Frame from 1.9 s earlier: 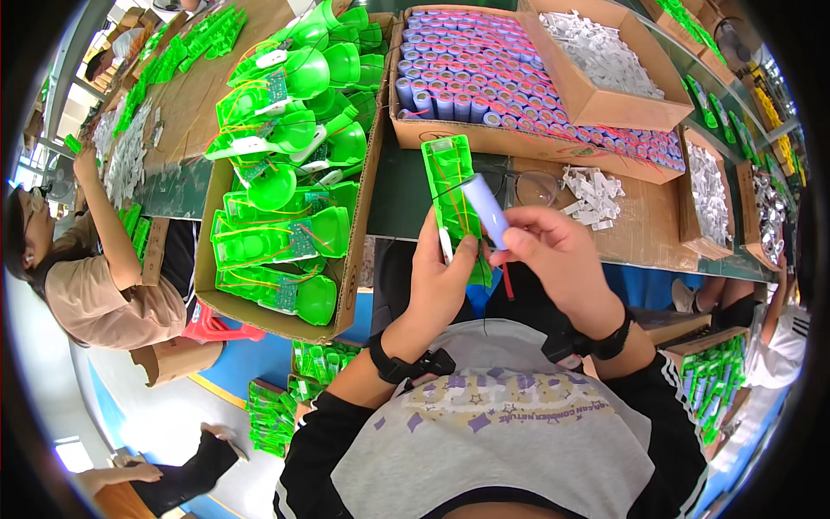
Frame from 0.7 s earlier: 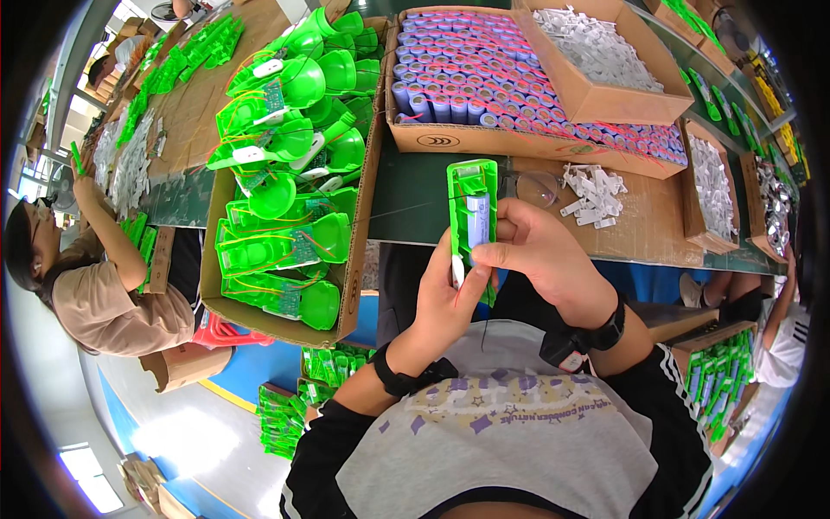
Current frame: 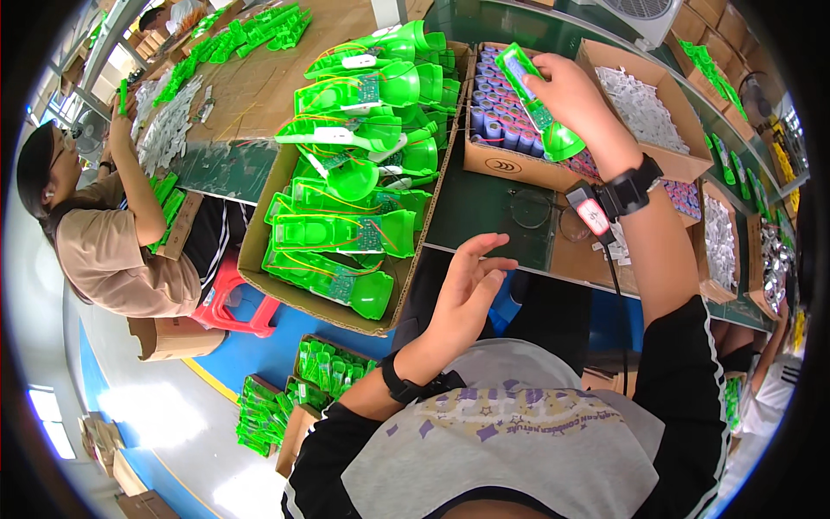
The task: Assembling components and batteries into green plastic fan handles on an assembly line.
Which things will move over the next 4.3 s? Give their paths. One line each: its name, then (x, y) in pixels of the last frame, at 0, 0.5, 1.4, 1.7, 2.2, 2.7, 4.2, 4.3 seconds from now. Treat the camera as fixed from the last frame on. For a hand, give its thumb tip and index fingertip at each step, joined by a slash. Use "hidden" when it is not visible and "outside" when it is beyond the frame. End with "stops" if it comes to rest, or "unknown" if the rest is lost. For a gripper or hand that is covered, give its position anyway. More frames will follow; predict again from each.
green plastic fan handle shell: (340, 132) (342, 134) (456, 240) (458, 239) (458, 242) (463, 250) (475, 221) (476, 223)
purple cylindrical battery: hidden hidden hidden hidden hidden (481, 146) (535, 236) (536, 236)
left hand: (495, 276)/(496, 233) (476, 274)/(473, 241) (462, 262)/(469, 235) (469, 264)/(471, 234) (474, 272)/(469, 238) (473, 267)/(472, 237) (503, 263)/(476, 210) (505, 264)/(478, 211)
right hand: (527, 75)/(530, 62) (390, 161)/(399, 154) (475, 143)/(482, 137) (476, 144)/(482, 134) (484, 151)/(491, 151) (487, 155)/(495, 149) (503, 241)/(507, 225) (502, 240)/(505, 224)

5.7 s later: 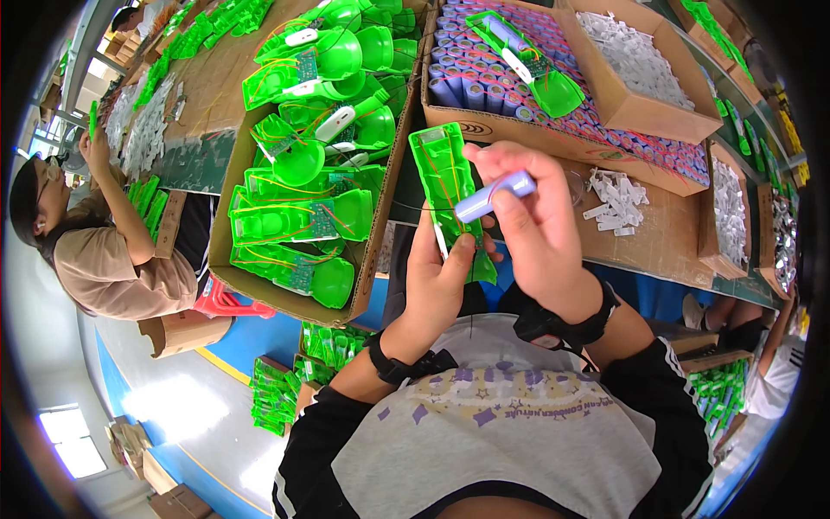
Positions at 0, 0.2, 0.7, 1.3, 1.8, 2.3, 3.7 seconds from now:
green plastic fan handle shell: (451, 201) (429, 193) (435, 198) (442, 199) (457, 204) (463, 208) (511, 144)
purple cylindrical battery: (494, 196) (472, 200) (486, 203) (489, 231) (471, 212) (471, 205) (499, 103)
left hand: (470, 234)/(457, 187) (457, 237)/(439, 183) (458, 236)/(442, 187) (462, 231)/(444, 189) (472, 241)/(454, 191) (478, 241)/(463, 193) (353, 323)/(368, 234)
right hand: (501, 197)/(495, 156) (484, 232)/(491, 204) (508, 219)/(495, 184) (507, 238)/(475, 217) (480, 224)/(480, 201) (476, 216)/(482, 192) (501, 114)/(506, 83)

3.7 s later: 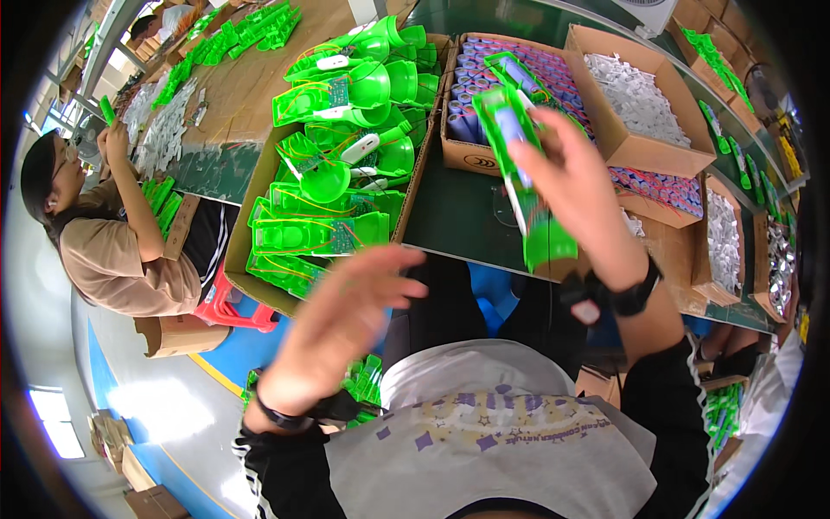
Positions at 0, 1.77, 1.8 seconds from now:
green plastic fan handle shell: (523, 175) (515, 118) (515, 118)
purple cylindrical battery: (514, 139) (499, 88) (499, 88)
green plastic fan handle shell: (332, 95) (273, 212) (290, 216)
purple cylindrical battery: hidden (508, 58) (525, 43)
left hand: (386, 320)/(396, 246) (252, 213)/(295, 173) (263, 218)/(305, 176)
right hand: (516, 149)/(520, 121) (538, 70)/(534, 71) (550, 64)/(545, 66)

